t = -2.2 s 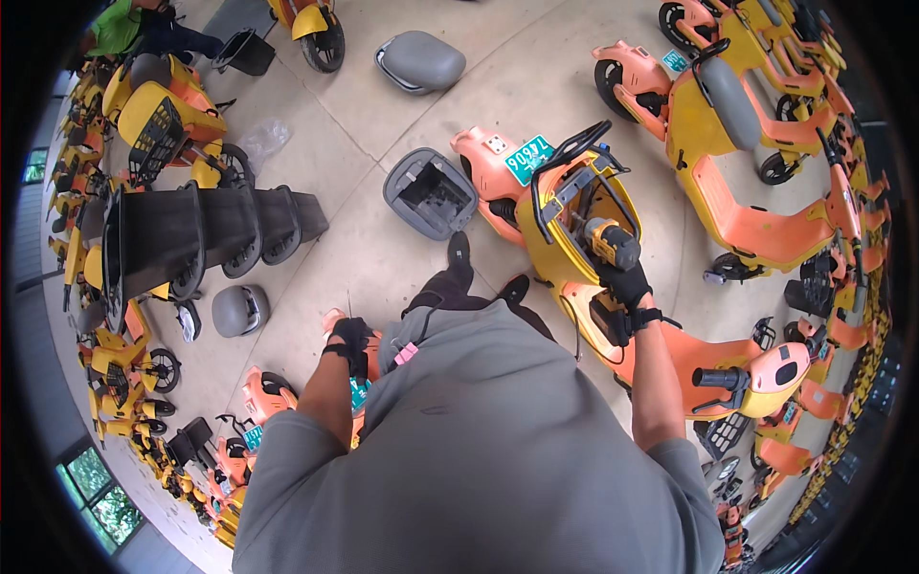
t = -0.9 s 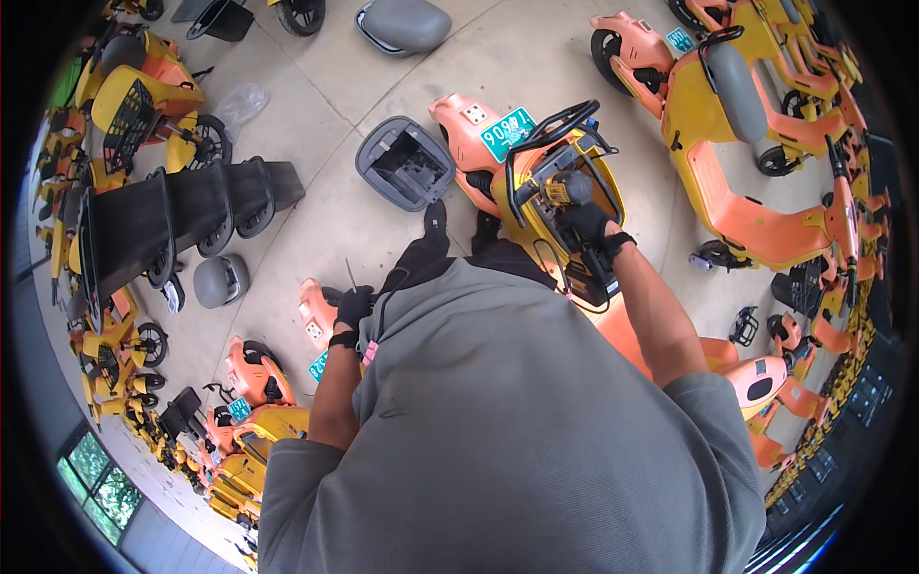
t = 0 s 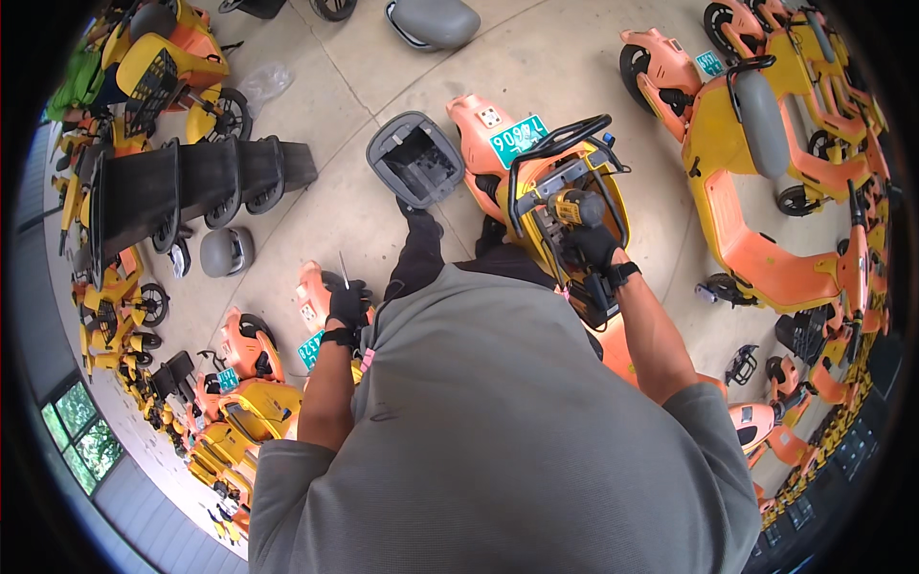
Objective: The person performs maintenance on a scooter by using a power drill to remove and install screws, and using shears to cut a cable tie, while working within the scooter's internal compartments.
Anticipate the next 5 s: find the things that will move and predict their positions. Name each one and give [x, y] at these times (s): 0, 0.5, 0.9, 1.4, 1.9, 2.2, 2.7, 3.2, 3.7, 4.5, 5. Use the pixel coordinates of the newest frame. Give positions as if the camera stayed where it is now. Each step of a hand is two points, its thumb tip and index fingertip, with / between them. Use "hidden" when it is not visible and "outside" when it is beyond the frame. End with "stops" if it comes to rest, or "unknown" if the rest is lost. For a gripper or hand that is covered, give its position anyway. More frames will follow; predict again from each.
yellow and black cordless drill: [577, 210] [580, 218] [588, 234] [588, 314] [596, 304] [598, 275] [576, 230] [573, 213] [570, 199] [579, 199] [581, 195]
thin metal hand tool: [345, 271] [364, 234] [456, 204] [551, 213] [534, 216] [432, 164] [347, 247] [342, 265] [345, 267] stops
left hand: [360, 283]/[366, 283] [375, 249]/[376, 259] [453, 215]/[449, 210] [532, 208]/[536, 205] [513, 216]/[516, 208] [434, 181]/[426, 172] [360, 270]/[357, 267] [359, 289]/[354, 283] [362, 297]/[357, 286] [368, 279]/[365, 281] [366, 279]/[366, 281]
right hand: [567, 237]/[564, 237] [569, 243]/[567, 239] [573, 259]/[574, 237] [564, 329]/[570, 318] [573, 319]/[580, 305] [579, 292]/[582, 281] [563, 257]/[563, 237] [561, 241]/[558, 230] [573, 224]/[565, 207] [580, 225]/[574, 214] [578, 226]/[574, 217]

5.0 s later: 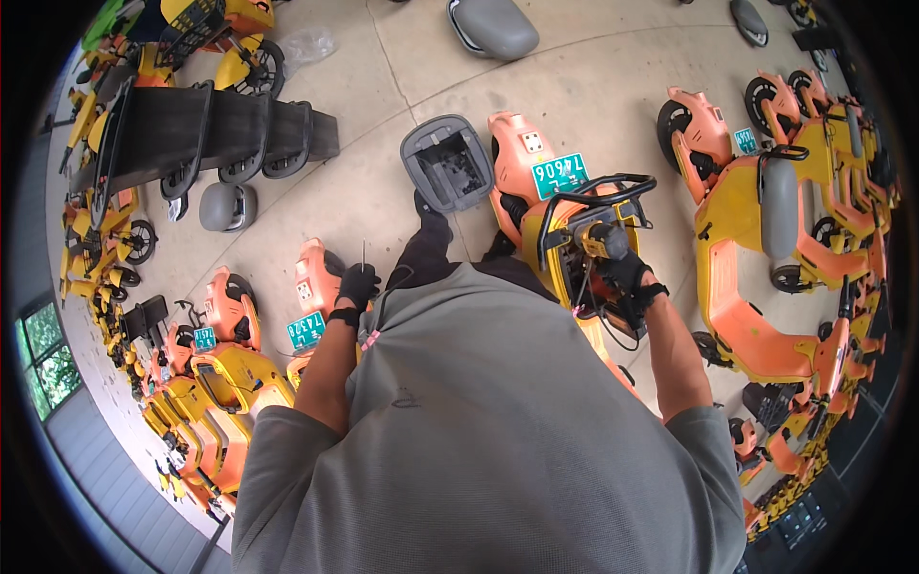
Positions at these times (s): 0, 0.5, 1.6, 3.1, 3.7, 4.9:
yellow and black cordless drill: [606, 241] [607, 252] [585, 357] [648, 237] hidden [654, 224]
thin metal hand tool: [363, 258] [368, 244] hidden [341, 279] [348, 277] [353, 268]
left hand: [375, 273]/[374, 274] [377, 256]/[377, 260] [562, 244]/[556, 235] [356, 299]/[348, 302] [364, 301]/[357, 297] [364, 290]/[359, 291]
right hand: [597, 270]/[595, 260] [595, 279]/[590, 257] [561, 366]/[570, 353] [627, 253]/[625, 252] unknown

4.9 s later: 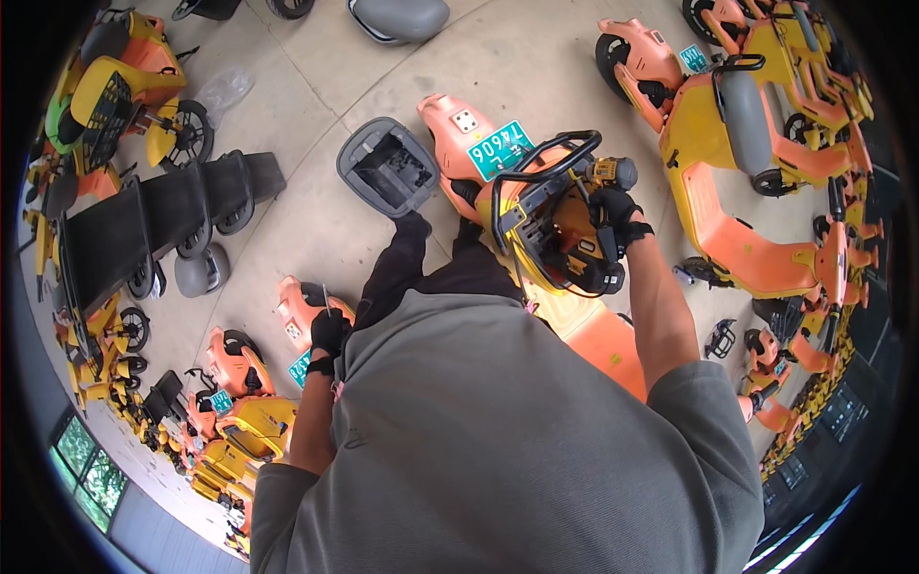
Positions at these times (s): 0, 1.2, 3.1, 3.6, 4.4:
yellow and black cordless drill: [613, 175] [622, 204] [611, 179] [602, 176] [618, 187]
thin metal hand tool: [327, 300] [422, 231] [335, 272] [341, 268] [344, 245]
left hand: [344, 318]/[340, 320] [422, 246]/[419, 245] [345, 303]/[345, 295] [355, 293]/[353, 288] [353, 251]/[354, 260]
right hand: [593, 198]/[592, 201] [600, 222]/[597, 218] [582, 193]/[578, 194] [584, 203]/[582, 204] [599, 206]/[597, 209]

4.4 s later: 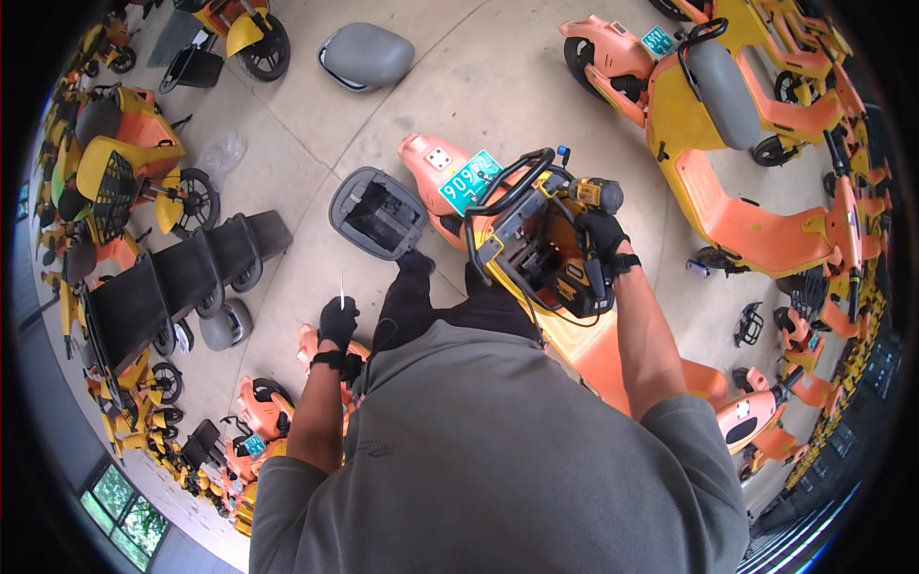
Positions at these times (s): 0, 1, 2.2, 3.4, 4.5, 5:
yellow and black cordless drill: [596, 197] [576, 339] [596, 295] [608, 257] [497, 288] [486, 304]
thin metal hand tool: [342, 293] [549, 182] [388, 233] [345, 204] hidden hidden
black metal rear grab rail: [511, 182] [511, 182] [511, 182] [354, 195] [299, 344] [334, 324]
left hand: [350, 298]/[354, 305] [537, 189]/[537, 182] [394, 250]/[391, 244] [368, 218]/[370, 223] [292, 338]/[299, 341] [327, 326]/[331, 329]
right hand: [579, 220]/[579, 223] [553, 346]/[563, 336] [576, 308]/[578, 307] [583, 275]/[584, 267] [480, 309]/[483, 296] [470, 327]/[475, 309]

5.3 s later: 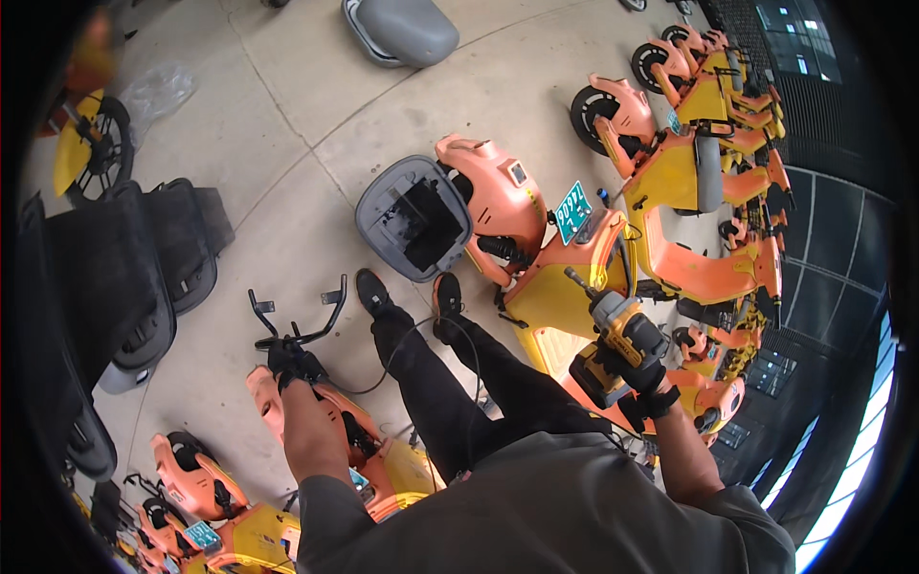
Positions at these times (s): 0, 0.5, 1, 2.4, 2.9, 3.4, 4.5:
yellow and black cordless drill: [626, 331] [616, 338] [611, 378] [656, 275] [640, 230] [586, 188] [613, 167]
black metal rear grab rail: [297, 336] [288, 309] [289, 320] stops
gray plastic storage bucket: [414, 218] [414, 218] [405, 218] [325, 128] outside outside outside
left hand: [281, 339]/[287, 343] [301, 308]/[304, 316] [343, 219]/[330, 218] [222, 178]/[231, 190] outside outside outside
right hand: [607, 353]/[609, 335] [600, 361]/[602, 338] [590, 391]/[588, 371] [640, 280]/[652, 256] [626, 223]/[634, 206] [565, 171]/[582, 171] [605, 149]/[606, 161]

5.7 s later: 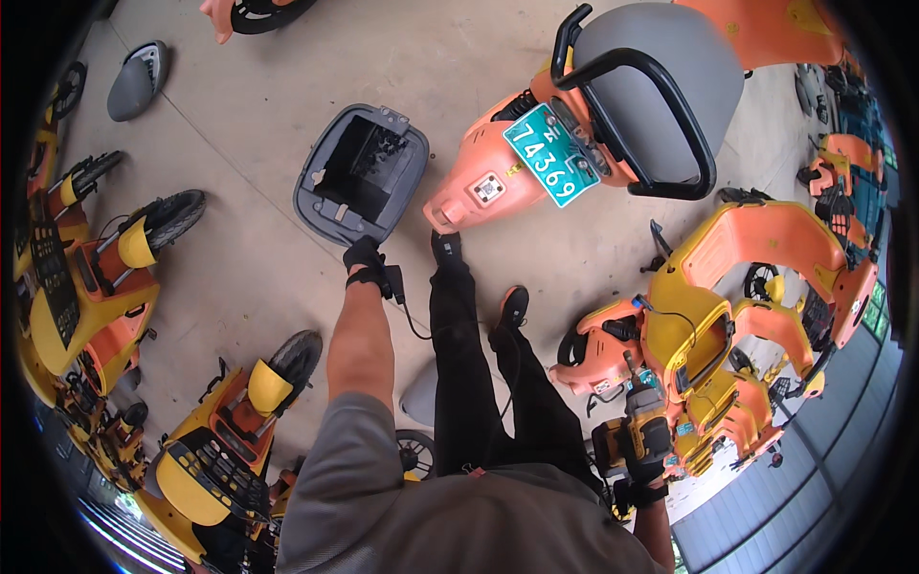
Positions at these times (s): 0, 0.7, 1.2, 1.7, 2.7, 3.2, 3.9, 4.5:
yellow and black cordless drill: [645, 428] [656, 410] [688, 396] [694, 401] [689, 351] [628, 347] [672, 379] [716, 365]
thin metal hand tool: hidden hidden hidden hidden [681, 208] [633, 189] [582, 207] [491, 239]
gray plastic storage bucket: [362, 175] [398, 189] stops
left hand: [381, 241]/[380, 241] [433, 261]/[432, 262] [611, 174]/[603, 167] [604, 152]/[599, 151] [677, 216]/[672, 213] [628, 197]/[628, 188] [611, 232]/[605, 231] [507, 254]/[498, 260]
right hand: [621, 447]/[630, 435] [639, 414]/[648, 406] [669, 401]/[678, 392] [680, 399]/[688, 389] [686, 350]/[685, 337] [621, 328]/[618, 322] [650, 353]/[651, 348] [688, 369]/[698, 351]

